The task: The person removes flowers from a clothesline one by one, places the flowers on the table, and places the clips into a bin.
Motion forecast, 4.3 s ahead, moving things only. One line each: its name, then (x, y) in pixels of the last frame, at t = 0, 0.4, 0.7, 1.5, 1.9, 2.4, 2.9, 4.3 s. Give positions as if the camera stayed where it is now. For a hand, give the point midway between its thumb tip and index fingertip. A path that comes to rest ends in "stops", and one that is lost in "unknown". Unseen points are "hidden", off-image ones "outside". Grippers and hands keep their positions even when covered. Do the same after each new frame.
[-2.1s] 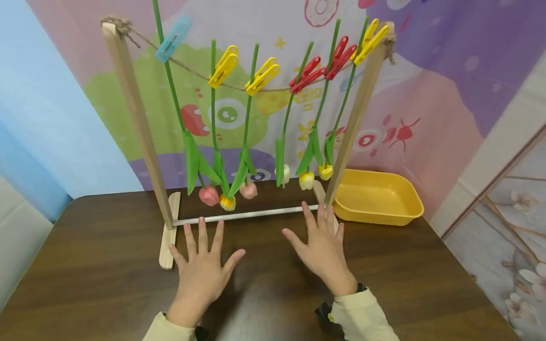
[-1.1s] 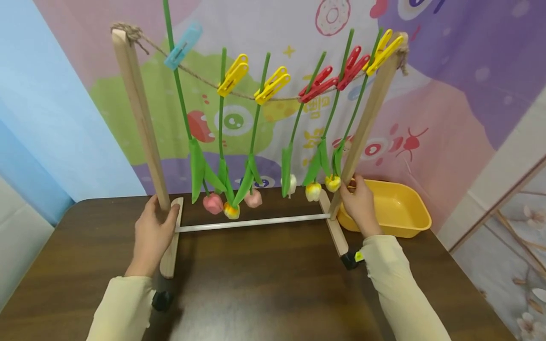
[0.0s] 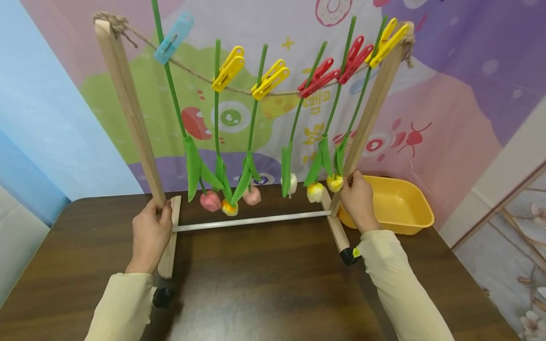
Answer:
right hand: (339, 177) (339, 176) (339, 177) (340, 179) (340, 179) (338, 178) (350, 176) (290, 191)

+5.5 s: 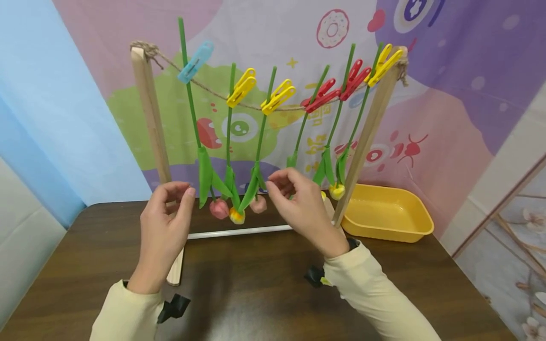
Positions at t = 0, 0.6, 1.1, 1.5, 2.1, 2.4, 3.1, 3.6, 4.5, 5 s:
left hand: (192, 188) (192, 171) (194, 154) (193, 143) (195, 130) (198, 120) (206, 116) (204, 114) (198, 113) unknown
right hand: (266, 182) (255, 169) (235, 146) (216, 116) (211, 71) (212, 56) (204, 52) (200, 55) (199, 59) unknown

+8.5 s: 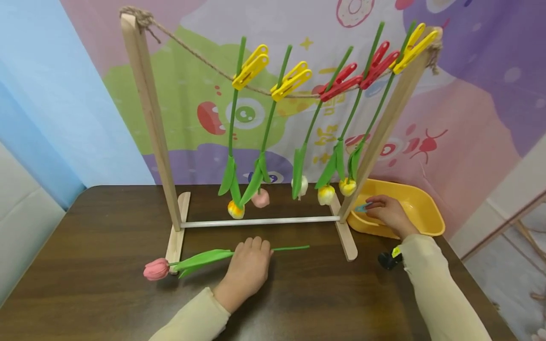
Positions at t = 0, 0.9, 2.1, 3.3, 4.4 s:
deep pink artificial tulip: (225, 254) (229, 254) (235, 252) stops
left hand: (266, 248) (266, 251) (264, 256) (249, 247) (219, 233)
right hand: (359, 204) (352, 214) (351, 212) (342, 211) (302, 212)

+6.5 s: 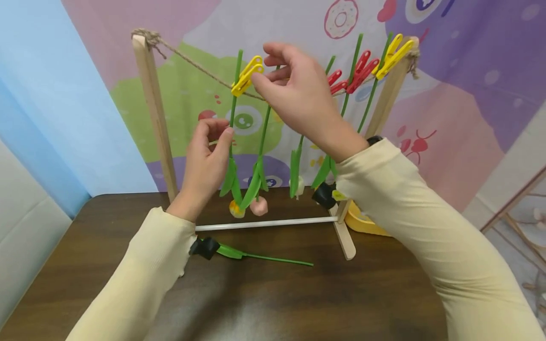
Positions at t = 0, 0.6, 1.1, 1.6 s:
left hand: (230, 129) (238, 127) (241, 126) unknown
right hand: (258, 68) (252, 72) (247, 74) unknown

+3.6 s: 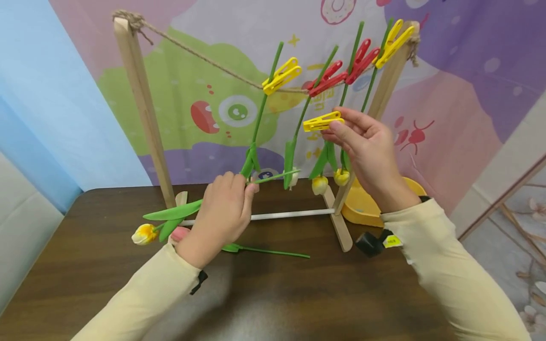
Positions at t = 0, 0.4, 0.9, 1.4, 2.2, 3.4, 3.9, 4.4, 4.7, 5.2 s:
yellow-orange artificial tulip: (212, 200) (215, 216) (218, 227) (223, 233) (230, 244) (246, 253) stops
yellow clothespin: (323, 121) (332, 137) (344, 155) (374, 167) (379, 184) (367, 191) (361, 198) (359, 202) stops
left hand: (249, 189) (254, 204) (257, 222) (262, 227) (266, 240) (278, 251) (279, 255) (275, 253) stops
right hand: (325, 118) (334, 134) (346, 154) (373, 165) (377, 182) (365, 189) (356, 195) (355, 199) (355, 203) (356, 209)

